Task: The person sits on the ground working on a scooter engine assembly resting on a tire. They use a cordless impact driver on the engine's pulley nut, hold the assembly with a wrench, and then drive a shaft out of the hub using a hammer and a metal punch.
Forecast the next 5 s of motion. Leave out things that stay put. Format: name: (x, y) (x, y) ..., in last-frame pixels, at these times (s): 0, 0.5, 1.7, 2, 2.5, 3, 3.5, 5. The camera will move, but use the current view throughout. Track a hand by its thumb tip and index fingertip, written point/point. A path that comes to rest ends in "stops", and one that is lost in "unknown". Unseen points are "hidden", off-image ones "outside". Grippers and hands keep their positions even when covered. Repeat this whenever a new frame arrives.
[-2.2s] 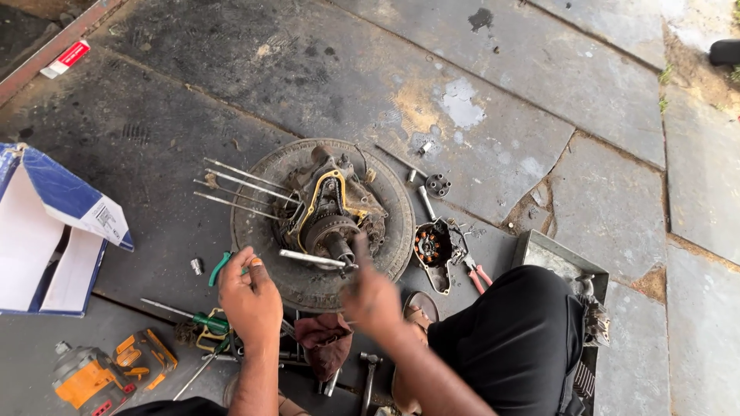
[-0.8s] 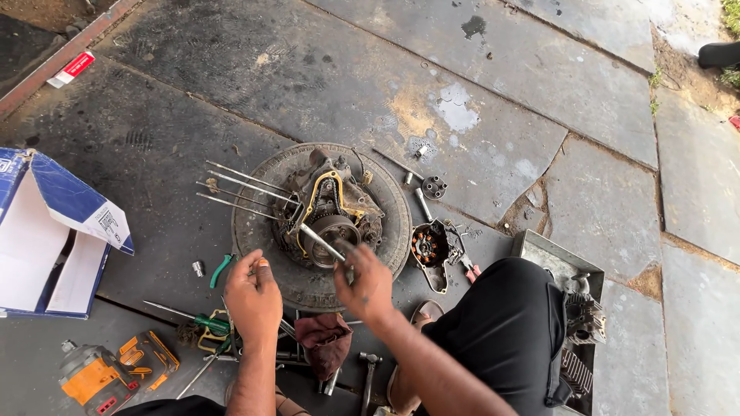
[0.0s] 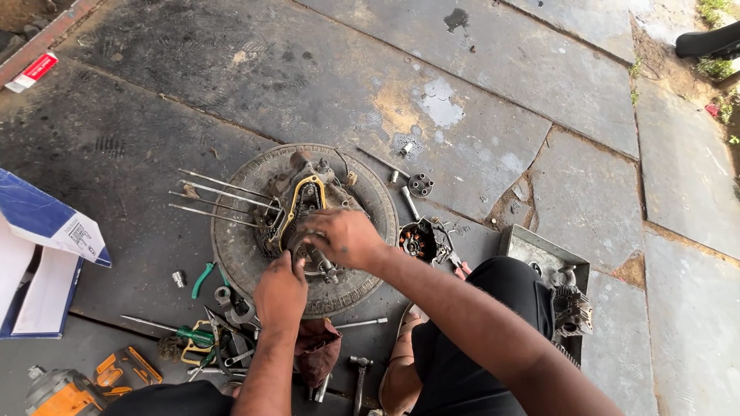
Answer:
T-handle flywheel puller: (326, 266) (347, 254) stops
metal ball-peen hammer: (360, 384) (360, 384) (360, 384) (360, 384) (364, 357) (362, 348) (435, 244) (404, 287)
left hand: (301, 260)/(288, 255) (303, 251)/(296, 255) (306, 246)/(296, 249) (306, 247)/(295, 248) (306, 237)/(293, 243) (306, 243)/(287, 245) (304, 246)/(284, 242) (300, 252)/(288, 252)
right hand: (307, 241)/(301, 227) (365, 225)/(366, 225) (488, 280)/(475, 277) (460, 247)/(457, 243) (330, 322)/(326, 326) (366, 326)/(363, 334) (428, 274)/(434, 245) (400, 288)/(394, 277)

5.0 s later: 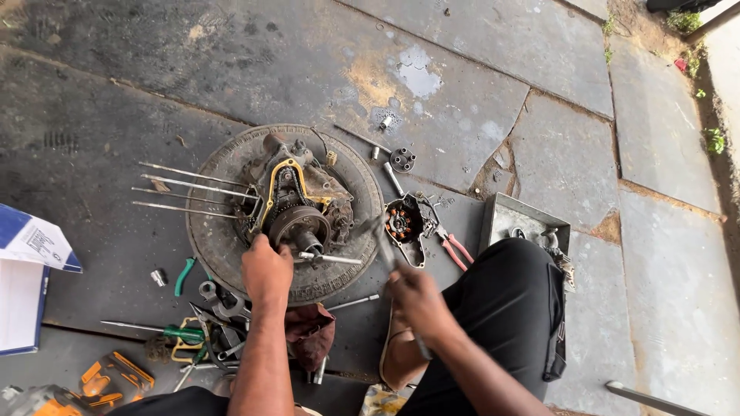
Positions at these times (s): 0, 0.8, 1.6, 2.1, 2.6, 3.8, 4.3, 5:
T-handle flywheel puller: (326, 258) (327, 253) (325, 257) (329, 257) (321, 257) (306, 259) stops
metal ball-peen hammer: (394, 273) (516, 216) (418, 254) (418, 244) (404, 244) (365, 289) (366, 300) (418, 253)
left hand: (284, 244)/(271, 245) (288, 258)/(285, 255) (292, 257)/(299, 267) (295, 258)/(301, 260) (293, 263)/(301, 259) (278, 247)/(266, 251) (281, 247)/(274, 250) (281, 249)/(281, 257)
right hand: (390, 274)/(383, 263) (486, 246)/(474, 229) (412, 265)/(417, 242) (411, 258)/(407, 244) (399, 255)/(402, 230) (375, 302)/(375, 294) (364, 302)/(358, 297) (415, 254)/(411, 227)

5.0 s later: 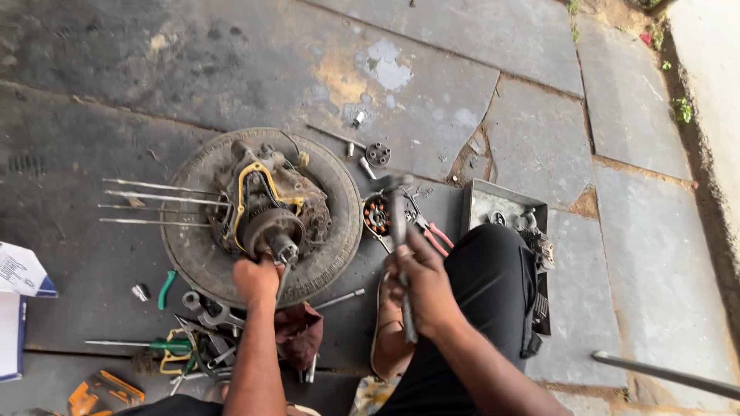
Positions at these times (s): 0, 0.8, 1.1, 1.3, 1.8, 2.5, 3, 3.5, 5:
T-handle flywheel puller: (286, 268) (288, 268) (290, 268) (299, 252) (296, 256) (311, 257) (284, 275) (286, 278) (290, 269)
metal ball-peen hammer: (400, 248) (283, 328) stops
scooter engine assembly with long studs: (267, 201) (270, 198) (276, 199) (276, 194) (272, 197) (274, 201) (279, 200) (283, 203) (272, 204)
left hand: (270, 254)/(270, 262) (269, 253)/(262, 257) (268, 253)/(252, 250) (272, 255)/(262, 257) (275, 256)/(277, 268) (269, 257)/(268, 265) (273, 258)/(276, 258) (283, 252)/(272, 256) (269, 263)/(270, 260)
right hand: (400, 249)/(396, 223) (270, 295)/(272, 293) (273, 290)/(272, 303) (294, 269)/(295, 277) (292, 227)/(298, 231) (353, 241)/(346, 250) (285, 319)/(273, 303) (313, 252)/(320, 254) (328, 247)/(309, 220)

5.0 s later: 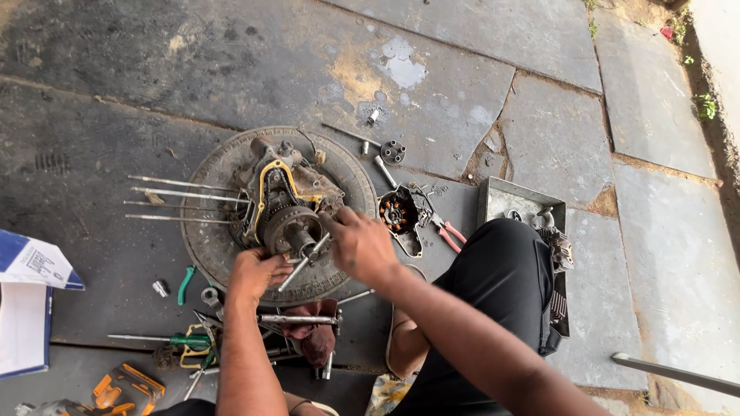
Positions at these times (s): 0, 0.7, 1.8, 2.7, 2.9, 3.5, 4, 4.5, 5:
T-handle flywheel puller: (304, 261) (305, 257) (302, 248) (299, 247) (294, 250) (297, 247) (309, 248) (313, 246) (301, 255)
right hand: (341, 240)/(322, 213) (312, 264)/(308, 249) (327, 243)/(340, 240) (328, 235)/(342, 242) (298, 264)/(324, 243) (306, 253)/(324, 239) (342, 248)/(338, 242) (343, 252)/(338, 223) (321, 222)/(319, 216)

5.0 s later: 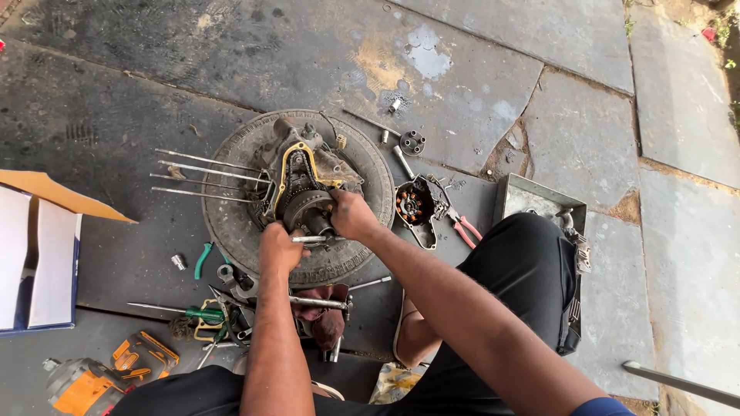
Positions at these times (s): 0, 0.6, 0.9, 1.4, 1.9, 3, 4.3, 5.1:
T-handle flywheel puller: (312, 238) (312, 238) (316, 241) (315, 240) (313, 237) (330, 240) (313, 225) (313, 225)
metal ball-peen hammer: (318, 303) (318, 303) (318, 303) (318, 303) (318, 303) (318, 303) (298, 291) (292, 301)
left hand: (301, 232)/(297, 238) (298, 234)/(298, 235) (299, 239)/(298, 235) (300, 234)/(305, 254) (305, 241)/(309, 254) (285, 243)/(289, 245) (327, 297)/(326, 286) (306, 318)/(296, 320)
right hand: (334, 209)/(331, 203) (334, 215)/(328, 203) (340, 216)/(343, 218) (308, 247)/(338, 202) (314, 241)/(339, 207) (343, 241)/(347, 229) (353, 271)/(362, 265) (304, 250)/(312, 175)

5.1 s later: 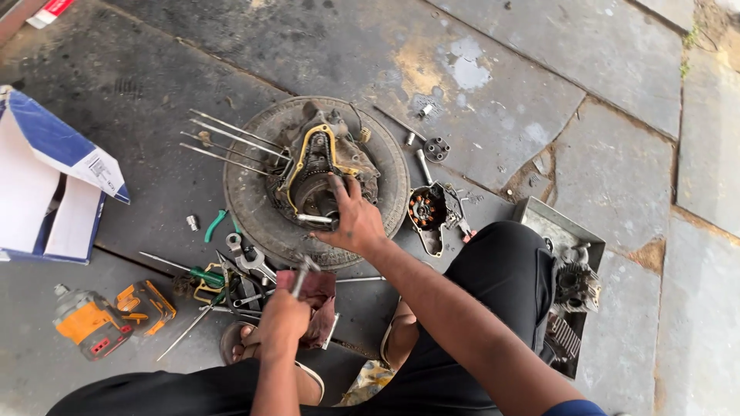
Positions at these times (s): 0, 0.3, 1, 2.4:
metal ball-peen hammer: (296, 289) (281, 291) (243, 284) (155, 305)
scooter engine assembly with long studs: (323, 165) (326, 167) (339, 166) (336, 175)
left hand: (306, 307)/(296, 308) (274, 289)/(298, 290) (269, 282)/(288, 280) (199, 303)/(218, 304)
right hand: (316, 240)/(336, 171) (331, 186)/(346, 199) (333, 178)/(344, 199) (338, 176)/(347, 199)

